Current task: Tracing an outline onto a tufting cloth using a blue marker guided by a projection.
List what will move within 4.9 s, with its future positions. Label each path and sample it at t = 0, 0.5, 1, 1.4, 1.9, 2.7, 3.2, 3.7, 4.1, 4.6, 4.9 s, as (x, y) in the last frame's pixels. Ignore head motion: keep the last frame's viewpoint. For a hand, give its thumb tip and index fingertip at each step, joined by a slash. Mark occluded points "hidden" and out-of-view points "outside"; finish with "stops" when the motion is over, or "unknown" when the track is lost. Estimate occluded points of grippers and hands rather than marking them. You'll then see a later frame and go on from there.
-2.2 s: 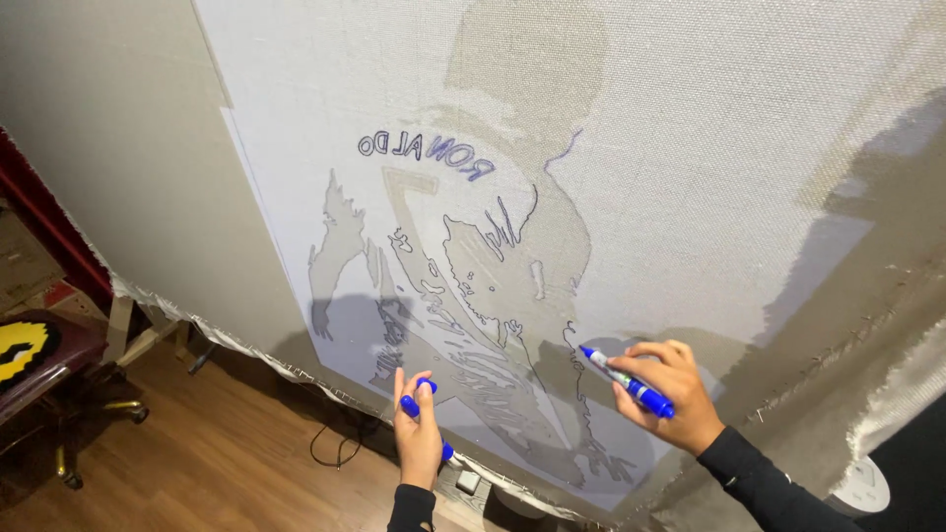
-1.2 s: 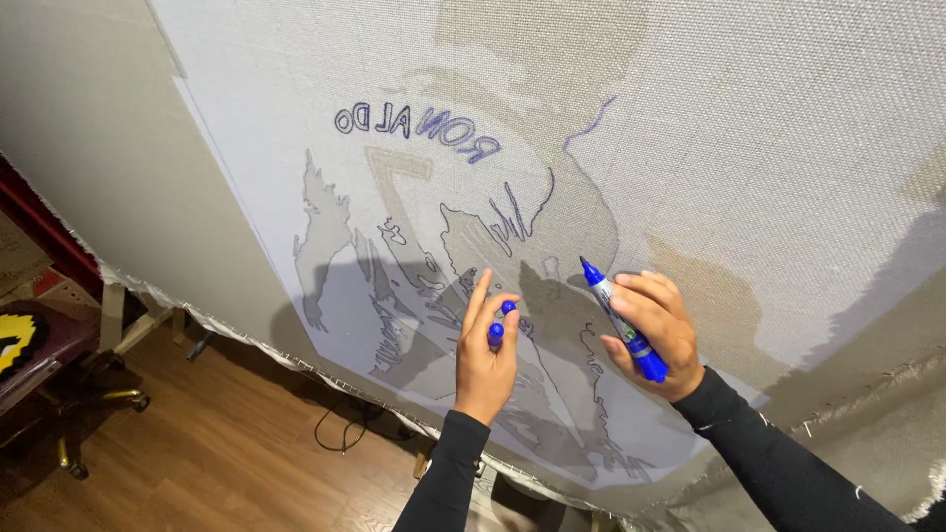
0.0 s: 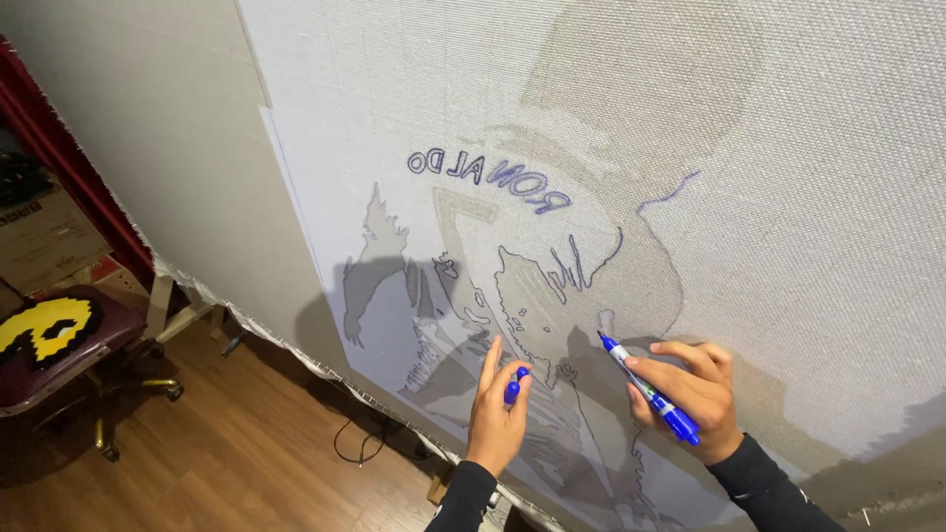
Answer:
blue marker: (649, 389) (612, 326) (601, 310) (591, 296) (584, 307) (580, 314) (587, 326) (592, 330) (588, 322) (586, 314) (581, 318)
blue marker cap: (514, 387) (497, 356) stops
left hand: (527, 379)/(528, 367) (507, 349)/(509, 338) (506, 341)/(508, 331) stops
right hand: (631, 384)/(633, 363) (601, 331)/(600, 308) (592, 318)/(582, 287) (581, 307)/(577, 275) (582, 317)/(570, 286) (579, 334)/(565, 295) (582, 346)/(568, 308) (584, 349)/(577, 312) (583, 331)/(572, 301) (584, 323)/(575, 295) (588, 323)/(571, 297)

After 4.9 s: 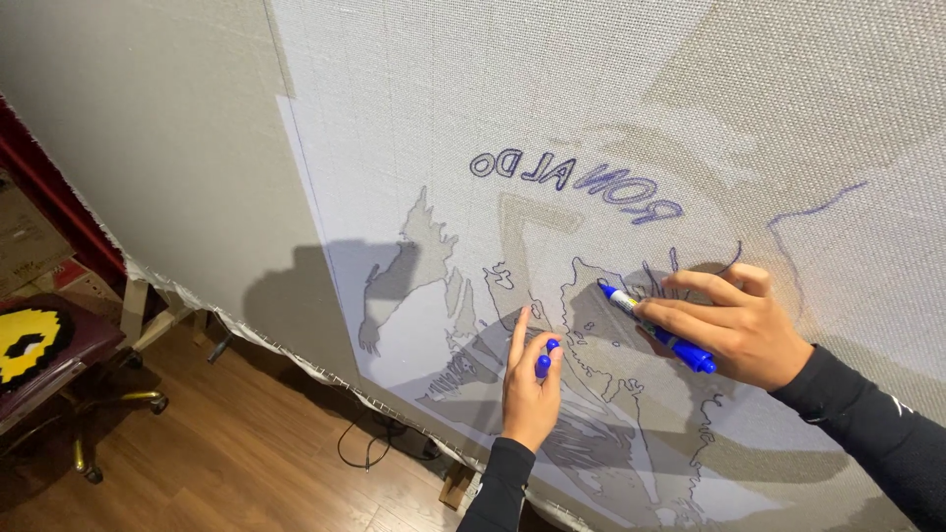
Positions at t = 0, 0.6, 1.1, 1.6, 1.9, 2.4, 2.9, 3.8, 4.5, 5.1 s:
blue marker: (656, 327) (689, 332) (673, 328) (674, 336) (676, 342) (681, 355) (686, 366) (684, 349) (671, 333) (646, 333)
right hand: (662, 331)/(645, 305) (676, 336)/(679, 309) (668, 336)/(661, 308) (665, 346)/(657, 315) (669, 361)/(657, 322) (673, 376)/(666, 335) (679, 393)/(674, 345) (671, 356)/(671, 325) (663, 343)/(662, 312) (641, 345)/(634, 314)

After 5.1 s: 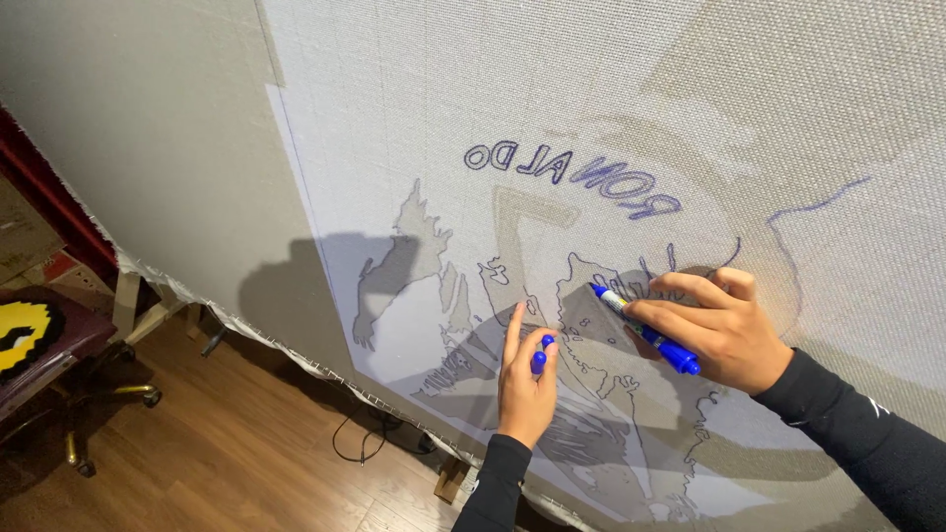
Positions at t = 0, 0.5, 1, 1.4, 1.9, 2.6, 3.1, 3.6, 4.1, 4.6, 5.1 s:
blue marker: (645, 327) (638, 327) (649, 339) (672, 358) (655, 353) (663, 364) (692, 371) (664, 368) (674, 380) stops
right hand: (639, 338)/(632, 307) (646, 333)/(628, 306) (649, 350)/(634, 319) (660, 366)/(659, 336) (652, 366)/(646, 334) (654, 376)/(651, 348) (674, 375)/(683, 351) (652, 377)/(653, 352) (661, 386)/(664, 362) (669, 395)/(670, 367) (670, 383)/(674, 362)

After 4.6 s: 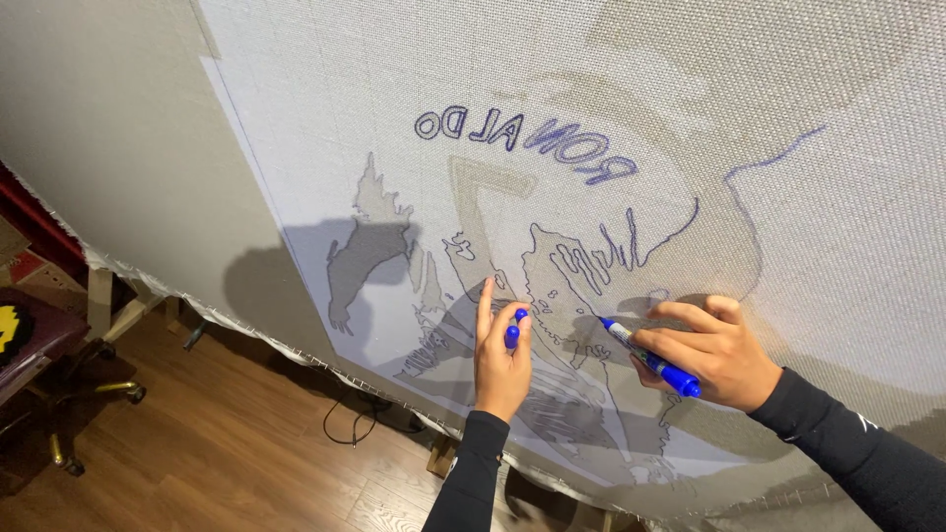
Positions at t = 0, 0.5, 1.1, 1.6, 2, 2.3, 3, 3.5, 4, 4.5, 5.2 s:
blue marker: (649, 356) (648, 351) (633, 336) (624, 325) (613, 317) (604, 307) (723, 309) (823, 373) (870, 411) (798, 391) (766, 391)
blue marker cap: (514, 330) (515, 331) (514, 333) (514, 333) (512, 334) (511, 332) (513, 339) (524, 386) (555, 424) (549, 406) (559, 410)
left hand: (527, 318)/(528, 307) (527, 320)/(529, 308) (526, 320)/(529, 309) (524, 321)/(527, 311) (524, 320)/(526, 311) (523, 321)/(526, 312) (525, 327)/(527, 317) (536, 376)/(535, 364) (568, 414)/(565, 400) (562, 397)/(560, 382) (573, 403)/(568, 390)
right hand: (638, 365)/(638, 337) (638, 354)/(640, 332) (624, 343)/(625, 316) (618, 336)/(614, 305) (606, 330)/(603, 300) (598, 314)/(593, 289) (693, 308)/(715, 283) (792, 362)/(822, 342) (835, 395)/(871, 382) (772, 384)/(796, 370) (743, 385)/(758, 371)

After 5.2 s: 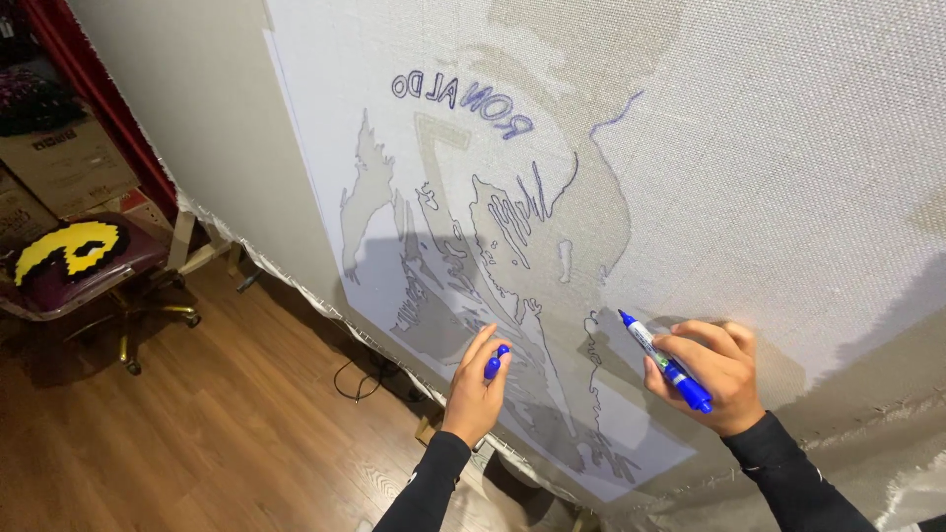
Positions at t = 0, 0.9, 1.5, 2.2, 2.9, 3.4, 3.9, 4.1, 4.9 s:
blue marker: (665, 362) (635, 366) (637, 369) (630, 356) (620, 346) (636, 355) (629, 349) stops
blue marker cap: (495, 362) (536, 344) (536, 343) (536, 345) stops
left hand: (507, 357)/(507, 348) (547, 341)/(547, 328) stops
right hand: (649, 356)/(660, 343) (625, 362)/(628, 347) (624, 364)/(631, 351) (619, 352)/(630, 339) (611, 341)/(616, 328) (625, 348)/(634, 340) (616, 345)/(626, 334) stops

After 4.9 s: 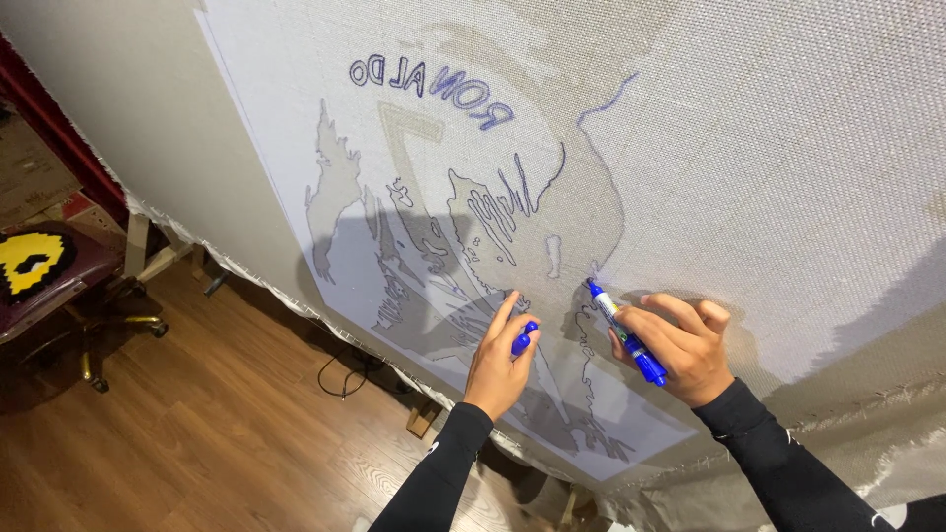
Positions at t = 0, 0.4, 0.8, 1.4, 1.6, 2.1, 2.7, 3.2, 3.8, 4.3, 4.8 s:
blue marker: (627, 332) (622, 328) (621, 328) (627, 332) (627, 332) (632, 337) (658, 373) (701, 387) (734, 456) (684, 531) outside
blue marker cap: (523, 340) (523, 340) (520, 341) (520, 341) (521, 340) (519, 344) (524, 350) (541, 370) (488, 415) (434, 452) (442, 444)
left hand: (536, 336)/(534, 323) (534, 337)/(535, 324) (533, 337)/(533, 324) (532, 338)/(532, 323) (532, 338)/(532, 325) (532, 339)/(531, 326) (536, 347)/(535, 332) (556, 365)/(554, 352) (502, 413)/(506, 398) (447, 451)/(455, 436) (458, 440)/(465, 425)
right hand: (612, 327)/(623, 316) (610, 327)/(619, 313) (608, 328)/(617, 314) (613, 327)/(621, 317) (613, 329)/(622, 317) (618, 333)/(628, 323) (644, 366)/(654, 359) (683, 381)/(696, 369) (709, 444)/(739, 433) (656, 517)/(688, 506) outside

